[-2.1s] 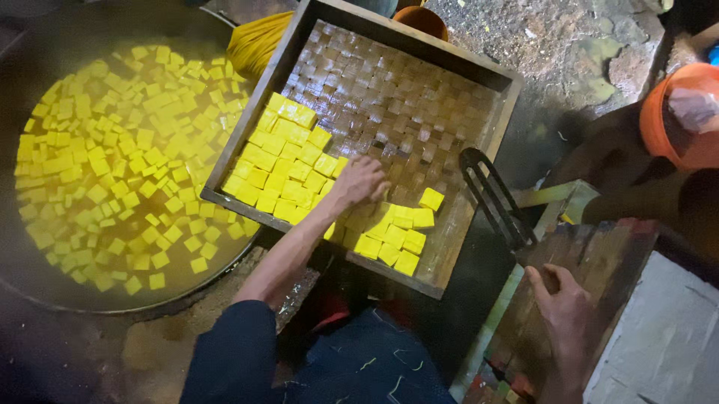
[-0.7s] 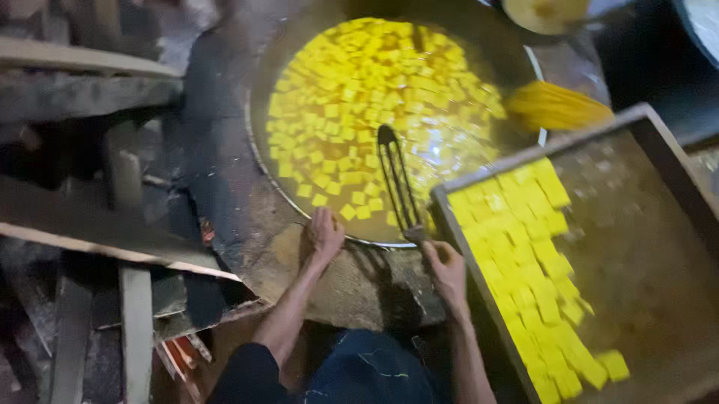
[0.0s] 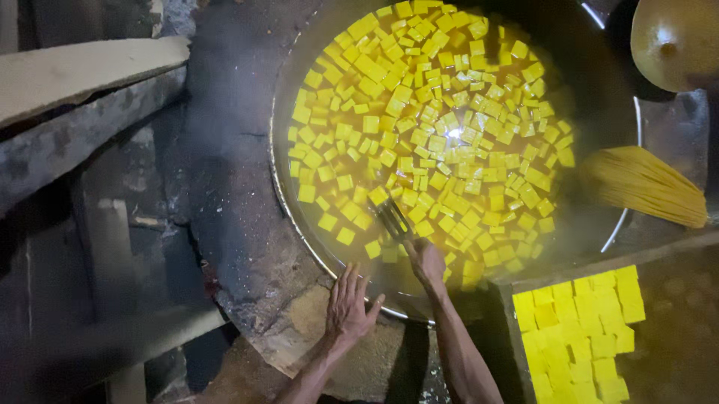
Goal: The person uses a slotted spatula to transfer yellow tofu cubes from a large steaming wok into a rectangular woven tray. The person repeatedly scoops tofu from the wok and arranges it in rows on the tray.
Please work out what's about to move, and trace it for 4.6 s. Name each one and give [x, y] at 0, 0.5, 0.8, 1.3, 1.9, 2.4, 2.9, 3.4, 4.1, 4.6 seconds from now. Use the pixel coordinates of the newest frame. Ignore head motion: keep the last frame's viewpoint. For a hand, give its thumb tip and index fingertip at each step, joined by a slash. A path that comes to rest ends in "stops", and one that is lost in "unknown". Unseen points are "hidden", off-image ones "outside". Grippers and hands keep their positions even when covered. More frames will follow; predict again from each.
black slotted spatula: [395, 222] [388, 215] [366, 184] [491, 285] outside outside outside outside [410, 253] [402, 224]
scoop of yellow tofu cubes: hidden hidden [353, 157] [481, 249] outside hidden hidden hidden hidden hidden
left hand: [381, 298]/[364, 274] [382, 299]/[366, 277] [379, 299]/[363, 278] [363, 297]/[347, 273] [495, 364]/[495, 352] outside outside [518, 385]/[531, 368] [390, 291]/[376, 260] [393, 302]/[376, 279]
right hand: [404, 242]/[413, 245] [399, 238]/[410, 241] [382, 214]/[389, 218] [524, 368]/[528, 355] outside outside outside outside [431, 288]/[441, 289] [414, 247]/[425, 243]

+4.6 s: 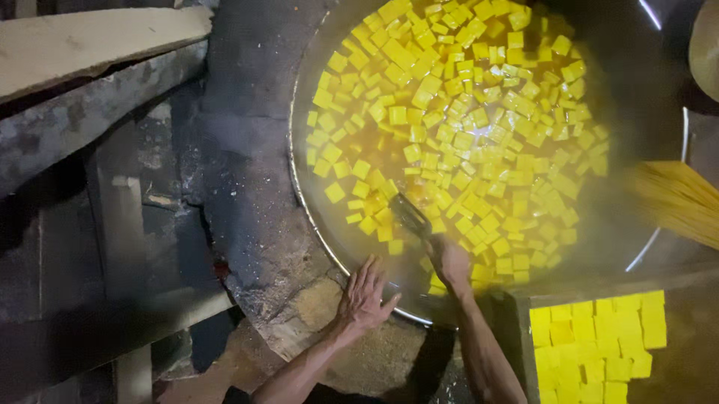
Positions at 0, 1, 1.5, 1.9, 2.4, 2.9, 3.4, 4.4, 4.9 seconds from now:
black slotted spatula: [412, 218] [425, 215] [418, 165] [512, 212] outside outside outside [453, 253] [424, 249]
scoop of yellow tofu cubes: hidden [425, 202] [418, 148] [525, 195] outside outside hidden hidden hidden
left hand: [397, 297]/[381, 271] [392, 295]/[382, 273] [387, 294]/[376, 274] [372, 288]/[363, 270] [406, 281]/[406, 268] [621, 397]/[637, 388] [619, 403]/outside [367, 272]/[366, 260] [374, 276]/[370, 262]
right hand: [423, 242]/[434, 239] [435, 242]/[440, 249] [417, 201]/[418, 203] [511, 296]/[499, 290] outside outside outside [471, 322]/[462, 318] [443, 285]/[454, 288]

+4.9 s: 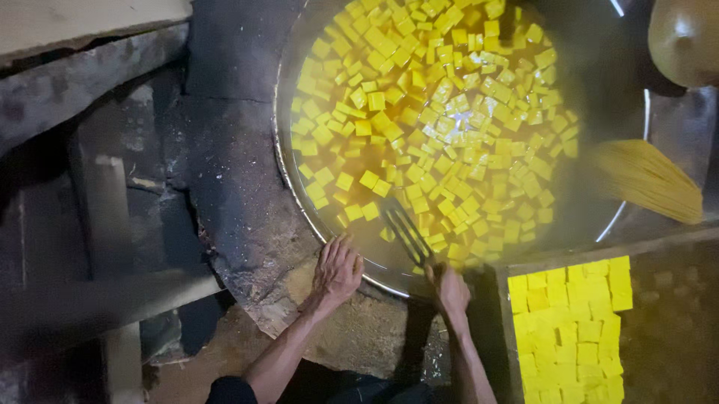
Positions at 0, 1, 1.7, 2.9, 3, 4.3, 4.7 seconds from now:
black slotted spatula: [408, 233] [405, 193] [397, 199] [395, 178] [395, 174] [387, 205] [391, 214]
scoop of yellow tofu cubes: hidden [409, 188] [401, 197] [395, 157] [398, 165] [393, 207] [388, 197]
right hand: [427, 267]/[438, 270] [419, 233]/[424, 235] [416, 242]/[419, 248] [405, 198]/[415, 201] [408, 206]/[417, 210] [412, 251]/[415, 250] [401, 236]/[408, 235]

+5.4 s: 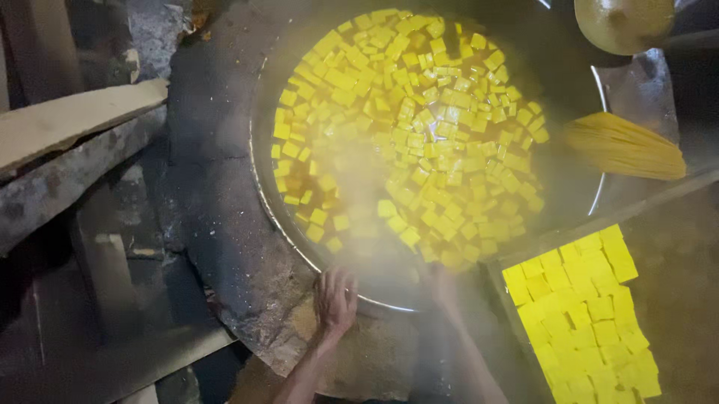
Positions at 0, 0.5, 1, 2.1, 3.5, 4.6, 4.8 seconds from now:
black slotted spatula: [402, 232] [370, 188] [504, 253] outside [568, 300] [393, 255] [367, 227]
scoop of yellow tofu cubes: [398, 223] [364, 177] [505, 244] outside hidden hidden hidden
left hand: [354, 281]/[347, 272] [349, 281]/[343, 273] [338, 283]/[330, 272] outside [403, 311]/[397, 297] [403, 316]/[389, 301] [403, 315]/[388, 300]
right hand: [421, 260]/[428, 260] [391, 218]/[397, 217] [528, 329]/[528, 319] outside [578, 391]/[571, 375] [415, 272]/[420, 267] [387, 253]/[397, 251]

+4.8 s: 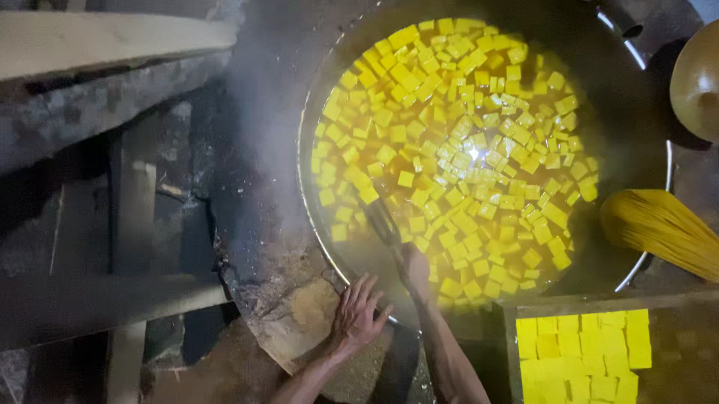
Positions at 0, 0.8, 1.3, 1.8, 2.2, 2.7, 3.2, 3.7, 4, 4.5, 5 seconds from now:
black slotted spatula: [379, 215] [414, 247] [406, 222] [403, 211] [427, 267] [413, 218] [569, 335] outside outside outside [420, 273]
scoop of yellow tofu cubes: [363, 185] [413, 236] [404, 200] [403, 194] [423, 256] [417, 201] [578, 317] outside outside hidden hidden
left hand: [389, 309]/[378, 291] [387, 310]/[378, 291] [384, 312]/[375, 297] [381, 313]/[374, 293] [378, 312]/[365, 279] [372, 305]/[357, 272] [407, 332]/[400, 299] outside/[535, 376] outside/[536, 373] outside/[533, 382] [384, 298]/[370, 265]
right hand: [391, 246]/[401, 248] [427, 287]/[433, 291] [412, 239]/[416, 254] [414, 266]/[412, 268] [441, 306]/[448, 317] [411, 258]/[412, 256] outside outside outside outside [440, 319]/[444, 322]

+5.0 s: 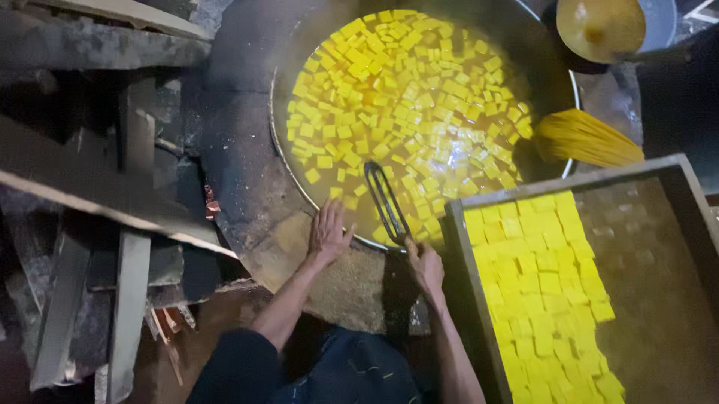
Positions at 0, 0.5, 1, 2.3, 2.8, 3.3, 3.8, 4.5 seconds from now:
black slotted spatula: [388, 206] [382, 196] [359, 170] [375, 144] [404, 134] [423, 146] [550, 285] [655, 398]
scoop of yellow tofu cubes: hidden hidden [349, 150] [375, 131] [405, 123] [431, 140] [554, 277] [636, 383]
left hand: [357, 223]/[342, 197] [359, 236]/[343, 214] [357, 235]/[344, 216] [352, 239]/[342, 223] [346, 228]/[334, 210] [357, 242]/[351, 227] [380, 259]/[378, 247] [557, 325]/[562, 311]
right hand: [409, 241]/[415, 248] [386, 210]/[395, 213] [365, 183]/[374, 190] [382, 183]/[385, 186] [403, 175]/[402, 182] [427, 194]/[423, 205] [559, 359]/[555, 354] outside

